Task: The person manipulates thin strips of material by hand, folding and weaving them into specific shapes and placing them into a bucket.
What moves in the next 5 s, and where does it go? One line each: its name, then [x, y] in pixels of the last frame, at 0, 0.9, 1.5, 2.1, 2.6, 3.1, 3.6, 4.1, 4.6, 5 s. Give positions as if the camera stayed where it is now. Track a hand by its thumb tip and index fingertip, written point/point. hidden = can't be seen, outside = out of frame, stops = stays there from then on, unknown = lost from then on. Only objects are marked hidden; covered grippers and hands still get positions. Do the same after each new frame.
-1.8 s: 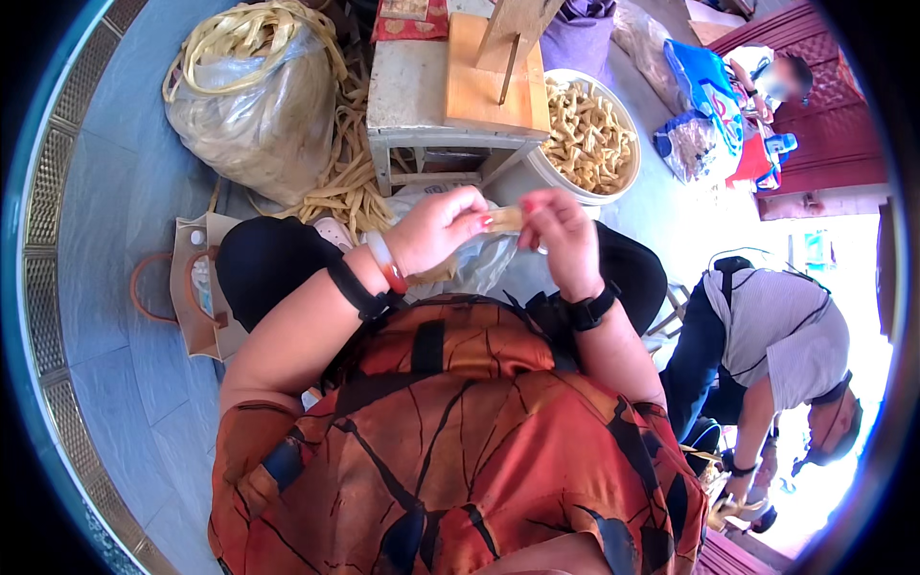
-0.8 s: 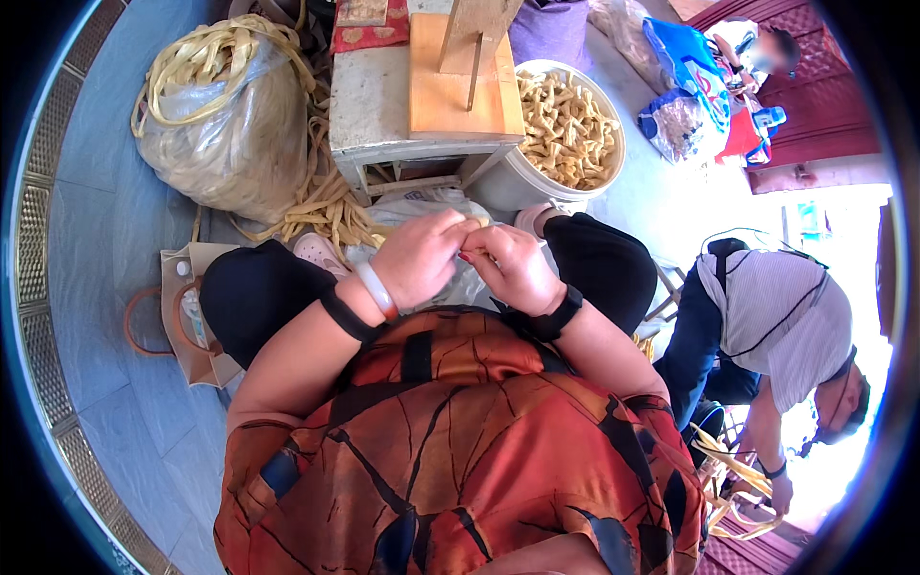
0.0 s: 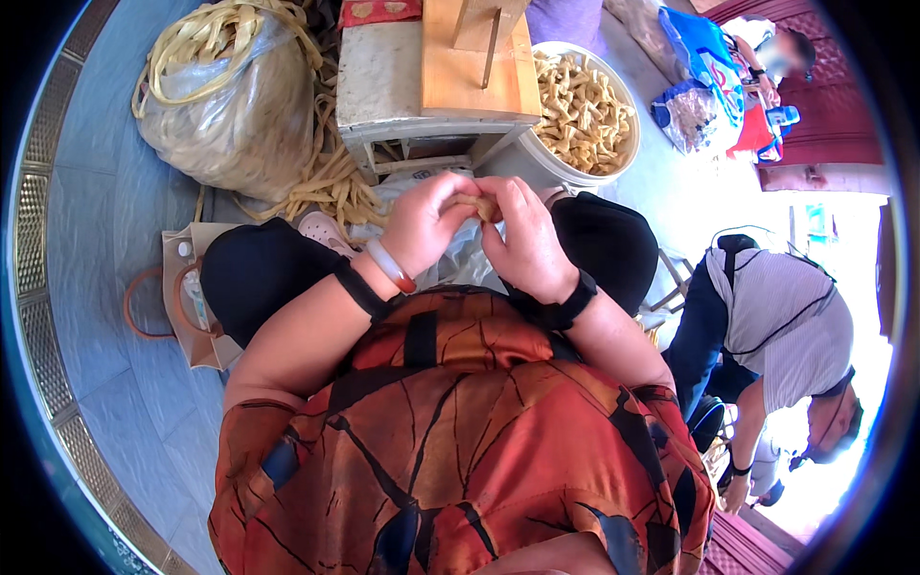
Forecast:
long pale yellow tofu skin strip: [477, 207] [475, 215] [480, 111] [485, 181] [487, 226] [491, 199] [482, 183] [479, 206] [484, 166] [481, 78]
left hand: [477, 208]/[475, 193] [457, 179]/[457, 172] [461, 99]/[451, 116] [477, 173]/[479, 185] [476, 227]/[490, 214] [482, 204]/[490, 184] [480, 193]/[483, 184] [467, 167]/[469, 160] [461, 166]/[455, 166] [467, 71]/[452, 80]
right hand: [493, 220]/[486, 192] [503, 212]/[505, 196] [533, 119]/[532, 112] [512, 179]/[513, 168] [496, 222]/[495, 212] [498, 208]/[487, 180] [486, 206]/[493, 191] [522, 191]/[520, 206] [526, 175]/[525, 163] [523, 83]/[524, 78]

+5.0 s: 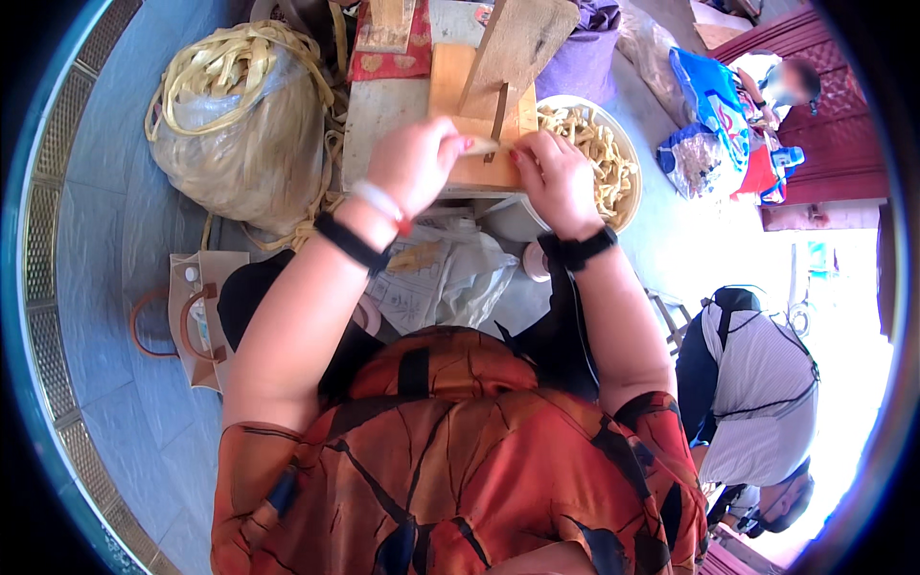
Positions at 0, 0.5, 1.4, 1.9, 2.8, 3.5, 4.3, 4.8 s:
long pale yellow tofu skin strip: [482, 145] [493, 271] [457, 318] [477, 259] [475, 246] [462, 234] [494, 228] [435, 212]
left hand: [467, 139]/[452, 146] [476, 264]/[468, 261] [470, 302]/[478, 298] [469, 262]/[475, 247] [460, 246]/[475, 246] [453, 209]/[446, 206] [479, 226]/[471, 223] [424, 243]/[449, 205]
right hand: [523, 150]/[524, 145] [496, 285]/[497, 251] [474, 286]/[471, 276] [478, 273]/[471, 242] [480, 259]/[492, 257] [506, 250]/[516, 241] [509, 232]/[506, 201] [460, 308]/[445, 298]

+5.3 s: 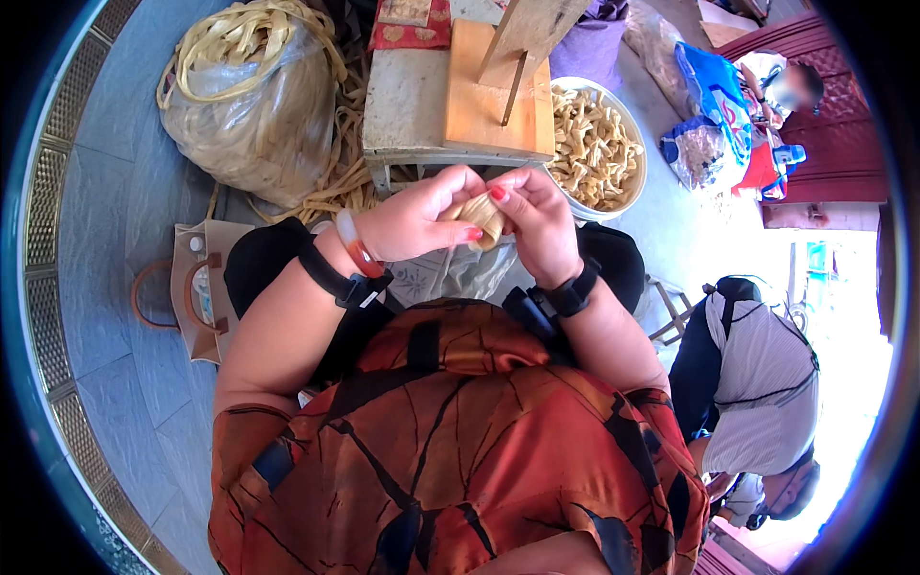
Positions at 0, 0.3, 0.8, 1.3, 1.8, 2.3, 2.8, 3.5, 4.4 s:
long pale yellow tofu skin strip: [480, 218] [491, 224] [481, 209] [466, 192] [472, 195] [463, 230] [493, 130] [358, 107] [413, 135]
left hand: [477, 233]/[480, 205] [476, 220]/[498, 201] [471, 215]/[489, 202] [458, 204]/[469, 192] [463, 183]/[469, 192] [473, 190]/[472, 184] [477, 120]/[463, 124] [351, 98]/[359, 109] [416, 155]/[408, 130]
right hand: [497, 188]/[491, 187] [496, 187]/[488, 187] [504, 212]/[509, 205] [478, 214]/[478, 209] [477, 209]/[492, 217] [471, 252]/[480, 242] [539, 146]/[539, 136] [468, 241]/[462, 234] [439, 250]/[437, 249]

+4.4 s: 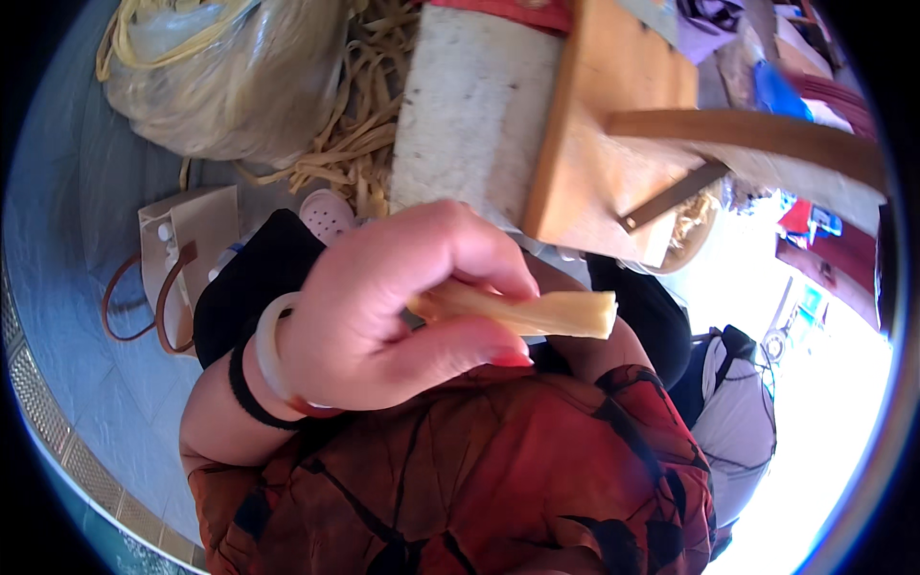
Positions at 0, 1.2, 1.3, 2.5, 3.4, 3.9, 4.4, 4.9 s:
long pale yellow tofu skin strip: [517, 309] [566, 358] [577, 347] [570, 331] [549, 332] [553, 347] [636, 173] [581, 345]
left hand: [517, 364]/[510, 293] [554, 348]/[549, 344] [550, 339]/[544, 337] [556, 318]/[575, 310] [548, 285]/[544, 275] [567, 312]/[556, 301] [621, 142]/[590, 134] [592, 352]/[609, 314]
right hand: [456, 236]/[454, 232] [602, 365]/[601, 371] [614, 360]/[613, 366] [570, 343]/[583, 321] [582, 357]/[573, 359] [573, 369]/[589, 376] [669, 202]/[678, 192] [615, 309]/[632, 286]

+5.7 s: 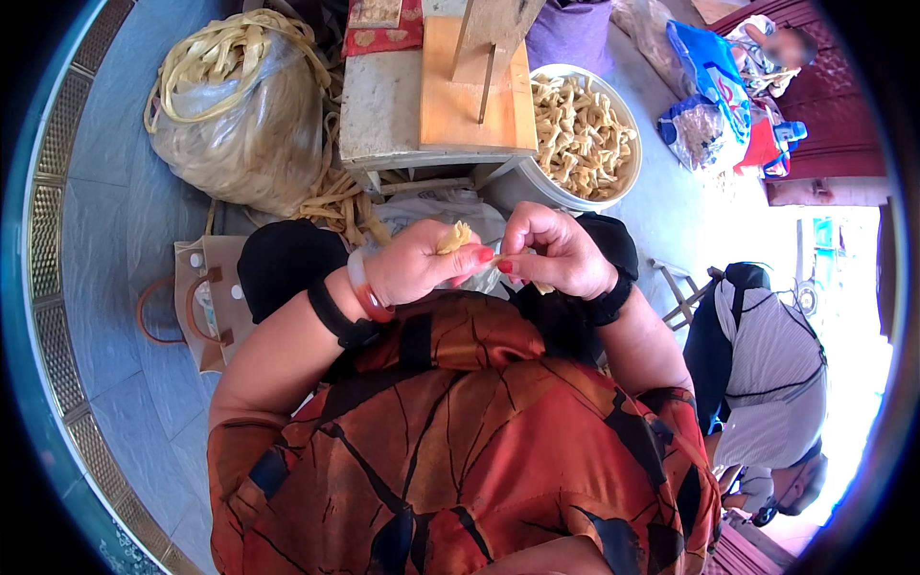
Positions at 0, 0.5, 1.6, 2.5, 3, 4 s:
long pale yellow tofu skin strip: [457, 237] [461, 116] [454, 215] [459, 218] [436, 227] [446, 205]
small tofu skin knot: [523, 269] [532, 132] hidden hidden hidden hidden
left hand: [488, 255]/[464, 278] [474, 126]/[476, 117] [454, 222]/[457, 216] [472, 233]/[463, 227] [429, 239]/[425, 236] [445, 209]/[465, 197]
right hand: [511, 268]/[518, 256] [517, 137]/[518, 129] [569, 146]/[563, 129] [508, 210]/[505, 195] [467, 189]/[461, 179] [464, 284]/[452, 273]

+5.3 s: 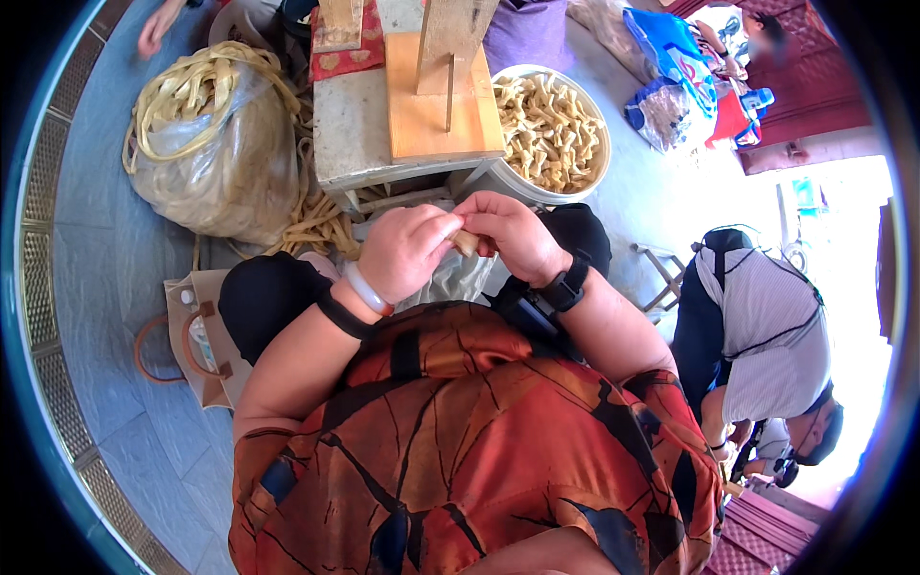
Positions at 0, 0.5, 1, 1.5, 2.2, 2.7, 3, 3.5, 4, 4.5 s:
long pale yellow tofu skin strip: [464, 241] [439, 216] [443, 214] [436, 227] [420, 128] [452, 212] [459, 197] [454, 234] [484, 200] [446, 202]
left hand: [448, 243]/[458, 224] [437, 225]/[442, 212] [436, 214]/[441, 214] [430, 202]/[429, 199] [405, 126]/[400, 132] [419, 219]/[418, 236] [433, 225]/[466, 180] [451, 249]/[456, 223] [479, 219]/[478, 207] [439, 210]/[443, 201]
right hand: [466, 225]/[456, 223] [455, 234]/[459, 216] [444, 225]/[458, 221] [446, 246]/[449, 244] [511, 121]/[505, 108] [517, 195]/[510, 184] [468, 288]/[454, 267] [464, 210]/[458, 211] [494, 205]/[490, 191] [455, 217]/[454, 217]

